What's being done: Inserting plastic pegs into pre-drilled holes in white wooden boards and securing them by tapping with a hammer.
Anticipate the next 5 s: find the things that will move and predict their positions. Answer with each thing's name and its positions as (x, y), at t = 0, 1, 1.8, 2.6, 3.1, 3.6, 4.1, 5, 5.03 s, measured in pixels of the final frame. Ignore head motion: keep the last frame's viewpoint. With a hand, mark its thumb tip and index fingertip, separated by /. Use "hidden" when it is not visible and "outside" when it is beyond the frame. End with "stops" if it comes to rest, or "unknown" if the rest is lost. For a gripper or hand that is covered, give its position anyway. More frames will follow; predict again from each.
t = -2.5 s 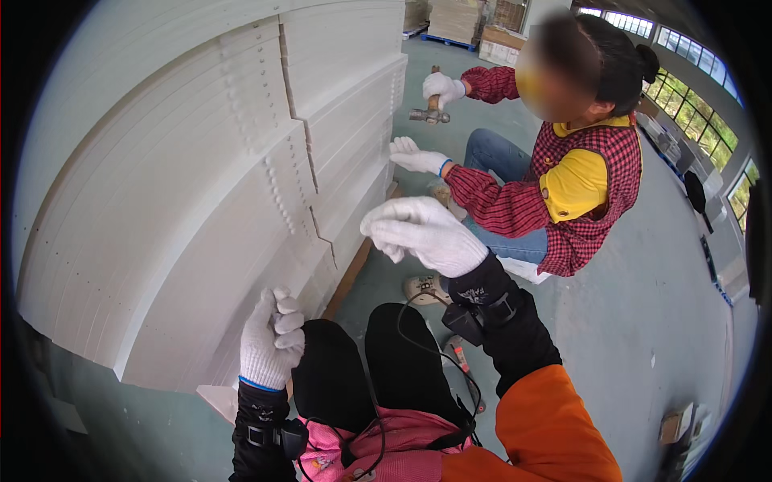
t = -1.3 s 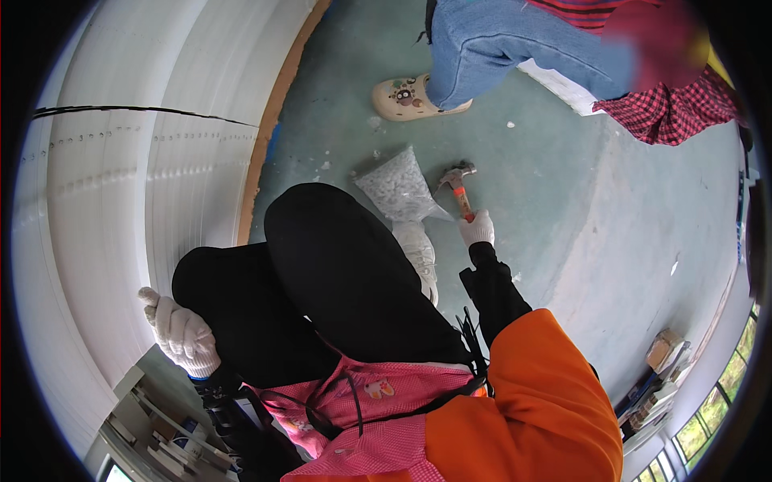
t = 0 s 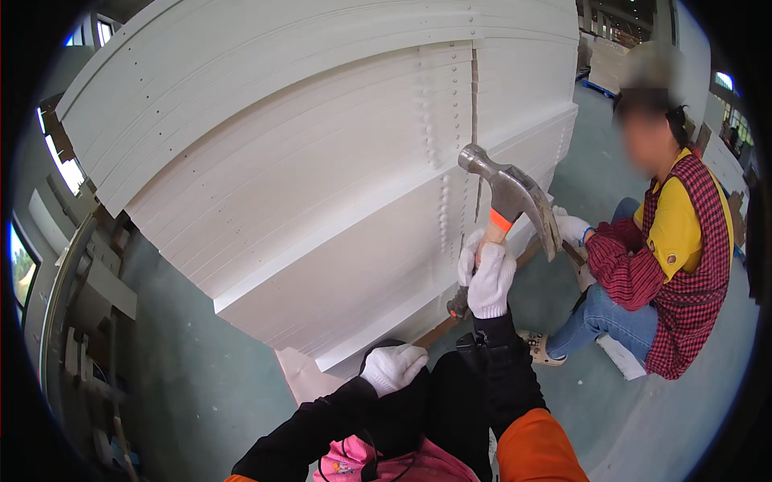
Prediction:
claw hammer with orange band: (499, 222) (512, 262) (481, 251) (505, 270) (497, 256) (491, 252) (499, 290) (479, 272) (476, 259)
right hand: (487, 239)/(471, 245) (501, 259)/(487, 266) (470, 256)/(469, 265) (483, 267)/(472, 269) (486, 254)/(472, 266) (473, 266)/(472, 252) (477, 276)/(467, 288) (481, 262)/(467, 282) (478, 265)/(468, 282)

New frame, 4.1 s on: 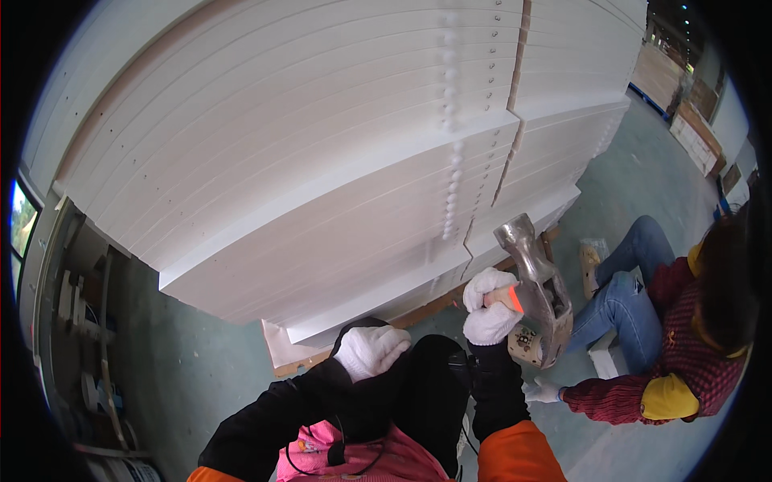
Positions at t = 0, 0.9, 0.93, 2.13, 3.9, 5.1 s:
claw hammer with orange band: (514, 299) (495, 269) (494, 253) (512, 314) (489, 333) (491, 316)
right hand: (491, 276)/(475, 286) (499, 259)/(478, 277) (495, 261)/(478, 277) (492, 295)/(482, 294) (486, 326)/(486, 326) (463, 297)/(472, 289)

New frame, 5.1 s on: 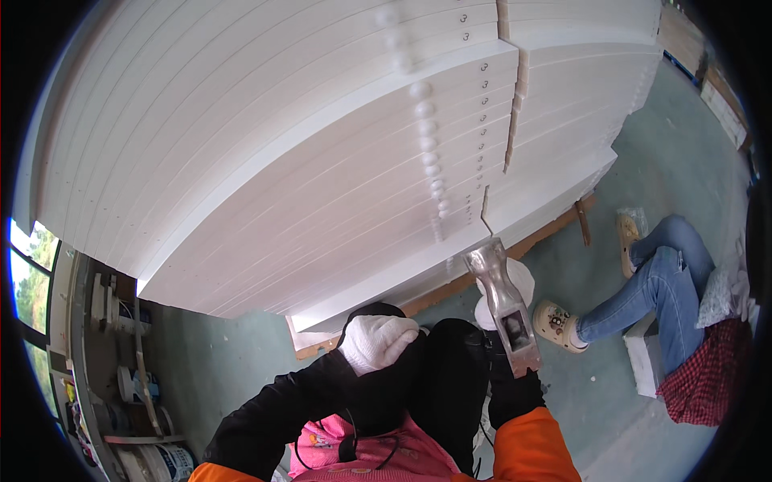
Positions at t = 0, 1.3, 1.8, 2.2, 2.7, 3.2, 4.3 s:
claw hammer with orange band: (499, 304) (484, 267) (484, 296) (480, 279) (494, 300) (477, 280) (482, 243)
right hand: (466, 282)/(478, 271) (462, 274)/(467, 268) (466, 273)/(462, 263) (459, 271)/(463, 277) (469, 282)/(467, 285) (463, 274)/(458, 281) (461, 251)/(461, 263)

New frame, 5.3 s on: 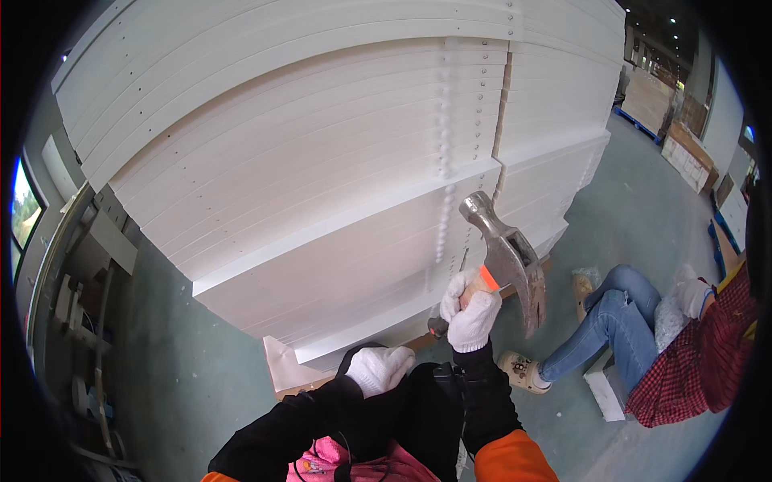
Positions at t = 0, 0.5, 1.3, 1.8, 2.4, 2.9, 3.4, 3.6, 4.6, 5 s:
claw hammer with orange band: (489, 278) (495, 274) (483, 233) (501, 237) (486, 256) (492, 252) (470, 236) (476, 242) (503, 243) (479, 220)
right hand: (478, 278)/(455, 290) (480, 257)/(461, 270) (467, 247)/(459, 263) (482, 237)/(464, 255) (471, 248)/(460, 264) (473, 247)/(457, 263) (465, 236)/(451, 259) (465, 244)/(454, 261) (488, 237)/(467, 251) (468, 236)/(457, 250)

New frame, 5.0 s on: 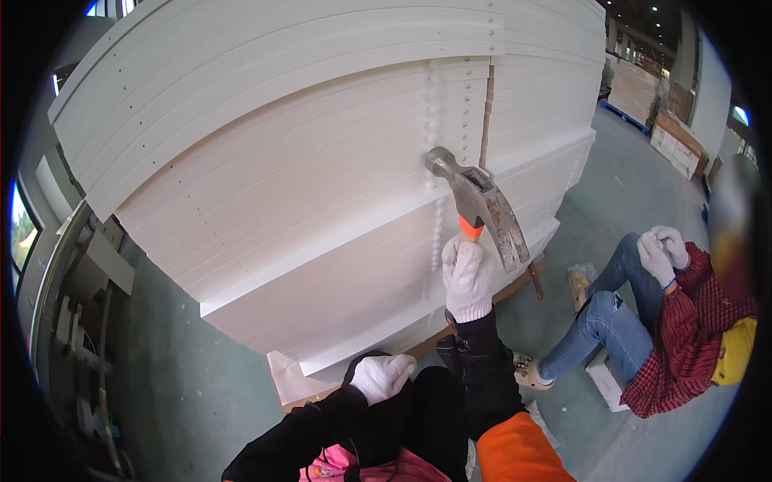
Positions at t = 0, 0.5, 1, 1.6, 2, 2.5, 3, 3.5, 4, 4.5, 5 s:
claw hammer with orange band: (470, 228) (489, 254) (480, 202) (493, 193) (508, 218) (492, 177) (545, 208) (495, 166) (520, 211) (488, 160) (509, 174)
right hand: (461, 244)/(451, 258) (473, 253)/(453, 272) (462, 229)/(458, 246) (473, 225)/(467, 246) (472, 240)/(465, 259) (463, 211)/(471, 225) (480, 231)/(475, 252) (468, 205)/(477, 214) (459, 235)/(458, 254) (446, 203)/(446, 221) (437, 217)/(453, 204)

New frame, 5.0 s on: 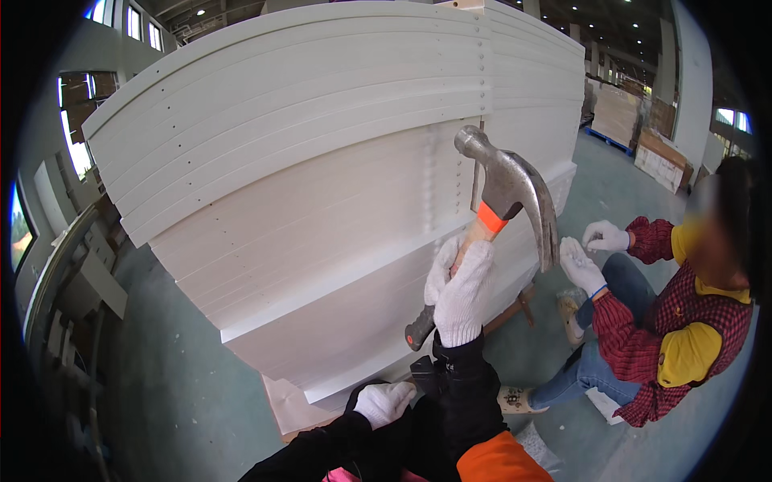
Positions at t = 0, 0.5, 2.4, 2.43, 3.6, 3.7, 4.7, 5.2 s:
claw hammer with orange band: (490, 218) (466, 198) (467, 189) (472, 197) (464, 199) (459, 192) (469, 195) (474, 258)
right hand: (429, 257)/(443, 246) (435, 238)/(451, 237) (438, 234)/(451, 232) (434, 238)/(448, 233) (442, 229)/(444, 231) (438, 244)/(457, 220) (461, 228)/(450, 247) (446, 265)/(435, 286)

